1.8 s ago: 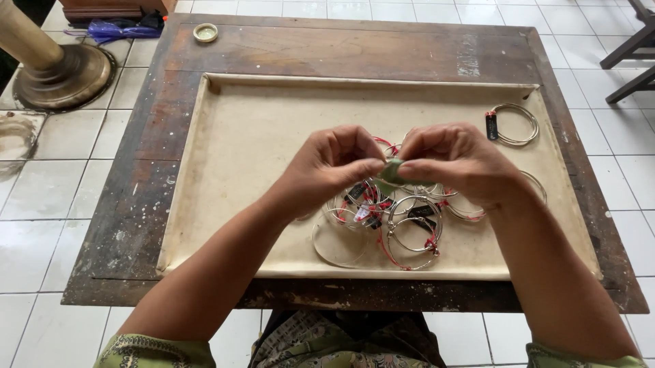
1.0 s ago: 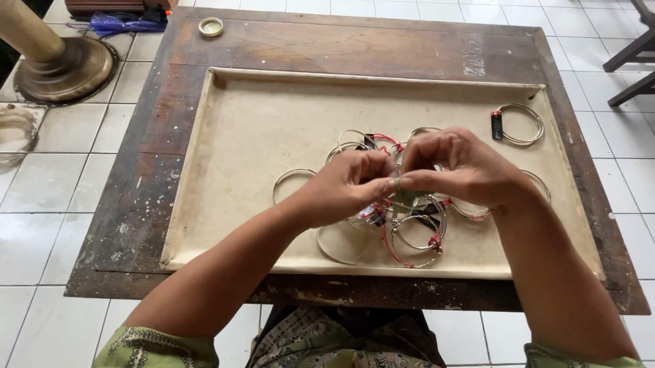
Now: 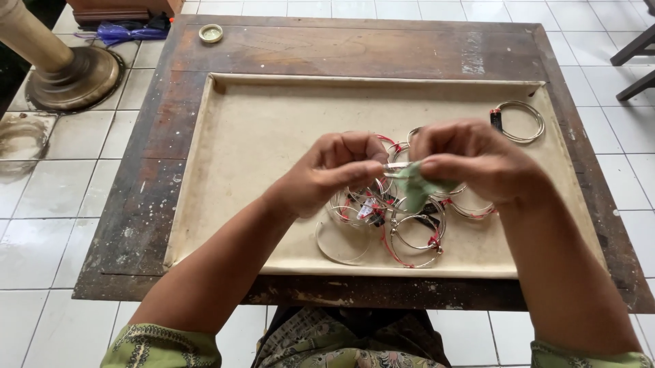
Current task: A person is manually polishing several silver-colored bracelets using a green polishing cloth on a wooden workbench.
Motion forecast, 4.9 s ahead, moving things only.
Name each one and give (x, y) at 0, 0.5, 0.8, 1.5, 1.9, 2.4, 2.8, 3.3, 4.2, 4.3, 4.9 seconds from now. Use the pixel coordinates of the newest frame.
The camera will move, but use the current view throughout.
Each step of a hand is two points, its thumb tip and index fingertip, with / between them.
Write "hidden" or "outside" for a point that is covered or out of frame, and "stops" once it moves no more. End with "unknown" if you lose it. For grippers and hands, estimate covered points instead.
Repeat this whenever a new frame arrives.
green polishing cloth: (418, 186) (411, 110) (410, 93) (418, 113) (371, 134) (399, 115) (394, 118) (410, 136) (403, 137) (391, 145) (411, 160)
bunch of silver bangles: (397, 170) (380, 121) (371, 120) (382, 134) (382, 164) (407, 146) (414, 142) (401, 144) (409, 150) (396, 169) (389, 159)
left hand: (380, 170)/(381, 173) (353, 118)/(359, 121) (361, 128)/(360, 124) (381, 142)/(380, 149) (380, 148)/(395, 143) (403, 172)/(396, 181) (407, 171)/(406, 180) (400, 164)/(406, 163) (408, 177)/(412, 180) (408, 175)/(409, 183) (392, 171)/(394, 174)
right hand: (418, 177)/(419, 187) (446, 96)/(436, 97) (451, 103)/(444, 91) (444, 105)/(444, 87) (384, 139)/(376, 123) (400, 118)/(400, 105) (390, 116)/(390, 123) (411, 120)/(408, 114) (400, 125)/(396, 118) (395, 148)/(386, 131) (400, 137)/(394, 132)

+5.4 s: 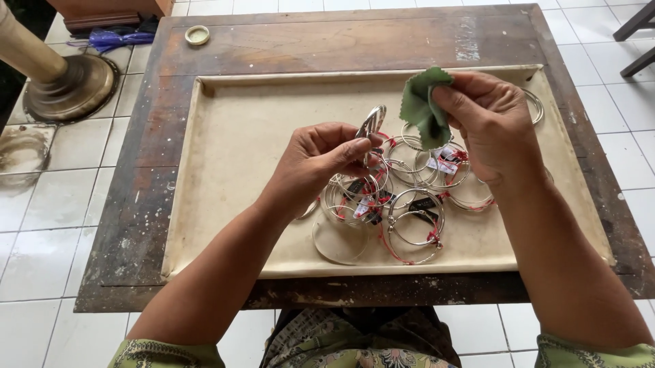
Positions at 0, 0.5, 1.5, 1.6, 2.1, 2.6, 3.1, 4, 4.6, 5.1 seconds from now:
green polishing cloth: (426, 105) (383, 111) (398, 127) (398, 136) (431, 122) (348, 167) (354, 179) (344, 180) (349, 174) (358, 166)
bunch of silver bangles: (370, 133) (368, 146) (384, 142) (385, 130) (358, 144) (355, 139) (349, 127) (342, 144) (356, 127) (344, 133)
left hand: (367, 144)/(382, 140) (367, 142)/(376, 153) (376, 153)/(387, 156) (368, 143)/(377, 146) (324, 125)/(326, 136) (344, 112)/(357, 87) (358, 128)/(358, 89) (325, 104)/(371, 113) (367, 133)/(365, 94) (322, 106)/(356, 97)
right hand: (435, 94)/(426, 80) (390, 135)/(385, 107) (407, 116)/(397, 113) (399, 118)/(403, 116) (456, 116)/(445, 102) (364, 174)/(357, 164) (357, 164)/(357, 162) (349, 183)/(347, 178) (360, 167)/(364, 175) (367, 172)/(363, 168)

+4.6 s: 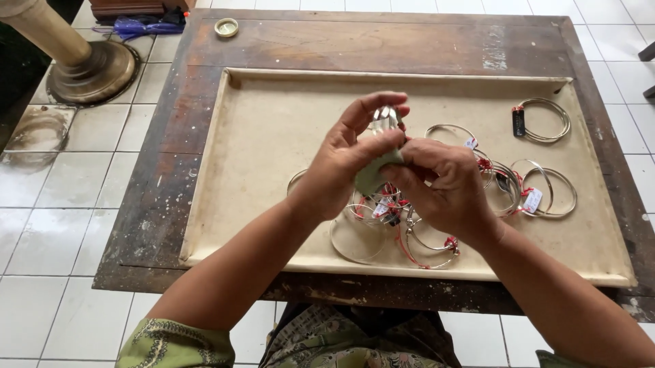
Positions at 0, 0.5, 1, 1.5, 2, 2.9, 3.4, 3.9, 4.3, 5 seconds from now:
green polishing cloth: (375, 173) (383, 167) (405, 146) (399, 164) (405, 149) (386, 177) (394, 145) (420, 166) (422, 148) (438, 124)
bunch of silver bangles: (386, 127) (371, 132) (375, 139) (401, 146) (405, 154) (422, 172) (417, 160) (405, 168) (410, 145) (371, 140)
left hand: (397, 133)/(397, 95) (354, 104)/(385, 98) (360, 97)/(395, 97) (388, 122)/(414, 118) (414, 144)/(427, 133) (434, 222)/(436, 127) (427, 197)/(421, 118) (403, 136)/(422, 156) (420, 162)/(430, 171) (401, 152)/(407, 160)
right hand: (386, 167)/(389, 175) (391, 173)/(388, 169) (418, 139)/(416, 132) (400, 143)/(415, 143) (414, 129)/(405, 125) (389, 156)/(396, 178) (431, 140)/(427, 127) (422, 135)/(422, 125) (430, 127)/(426, 119) (447, 116)/(449, 91)

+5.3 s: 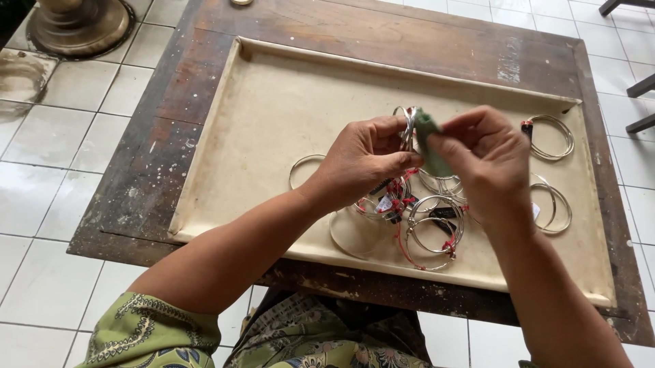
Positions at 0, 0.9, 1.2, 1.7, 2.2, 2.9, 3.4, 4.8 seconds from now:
green polishing cloth: (430, 143) (441, 155) (436, 130) (438, 123) (447, 123) (441, 122) (449, 123) (403, 161)
bunch of silver bangles: (406, 131) (417, 138) (424, 143) (437, 150) (436, 166) (433, 141) (443, 145) (402, 130)
left hand: (424, 163)/(434, 131) (406, 117)/(426, 97) (426, 148)/(434, 145) (435, 170)/(439, 169) (443, 165)/(440, 173) (430, 157)/(433, 160) (437, 171)/(442, 174) (420, 138)/(421, 106)
right hand: (434, 144)/(442, 134) (454, 151)/(441, 155) (444, 123)/(439, 114) (450, 122)/(439, 109) (446, 133)/(435, 115) (458, 119)/(441, 108) (461, 121)/(443, 112) (398, 176)/(398, 166)

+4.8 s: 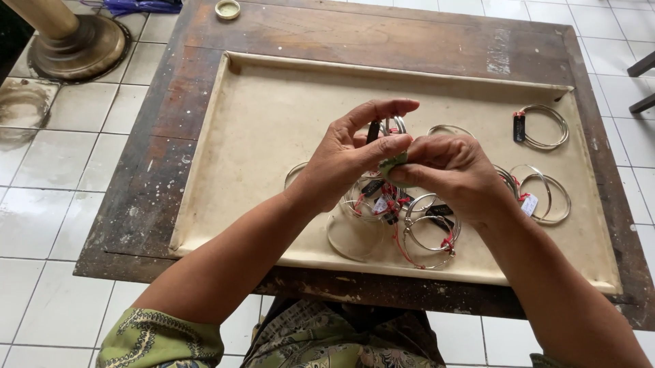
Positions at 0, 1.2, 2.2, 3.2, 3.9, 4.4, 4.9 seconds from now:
green polishing cloth: (393, 164) (414, 125) (430, 120) (420, 122) (412, 141) (412, 134) (396, 162)
bunch of silver bangles: (389, 133) (421, 156) (431, 153) (414, 153) (417, 143) (399, 153) (380, 137)
left hand: (407, 140)/(407, 107) (423, 175)/(417, 177) (424, 173)/(423, 180) (417, 157)/(411, 173) (409, 156)/(405, 169) (409, 143)/(400, 167) (370, 98)/(384, 108)
right hand: (389, 178)/(389, 169) (423, 131)/(421, 126) (436, 117)/(441, 128) (431, 123)/(422, 128) (416, 126)/(408, 129) (418, 128)/(419, 130) (403, 166)/(404, 159)

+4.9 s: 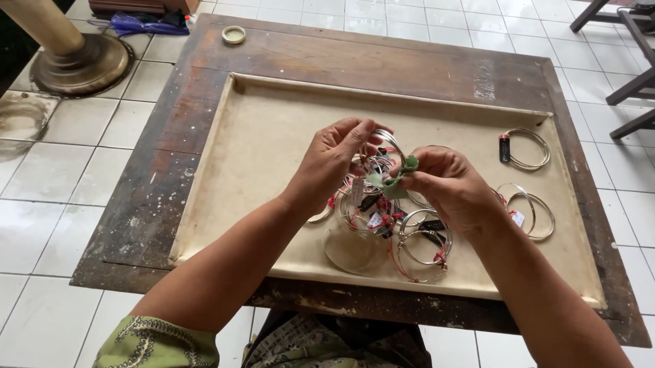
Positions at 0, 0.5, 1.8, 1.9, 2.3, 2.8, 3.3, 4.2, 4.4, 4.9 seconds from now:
green polishing cloth: (393, 179) (385, 185) (431, 146) (423, 145) (415, 158) (422, 144) (416, 158) (410, 159) (416, 151) (421, 154)
bunch of silver bangles: (379, 155) (384, 161) (430, 148) (434, 149) (438, 161) (436, 147) (402, 172) (402, 179) (413, 161) (404, 155)
left hand: (370, 119)/(382, 129) (395, 142)/(400, 117) (415, 172)/(422, 169) (415, 175)/(423, 173) (416, 185)/(427, 187) (422, 183)/(428, 171) (396, 145)/(403, 160) (411, 166)/(412, 183) (413, 168)/(418, 177) (404, 161)/(415, 167)
right hand: (399, 183)/(401, 176) (387, 195)/(392, 189) (437, 131)/(434, 132) (439, 131)/(435, 132) (416, 143)/(414, 147) (434, 137)/(428, 140) (427, 149)/(423, 146) (415, 154)/(409, 152) (420, 143)/(419, 143) (423, 148)/(417, 138)

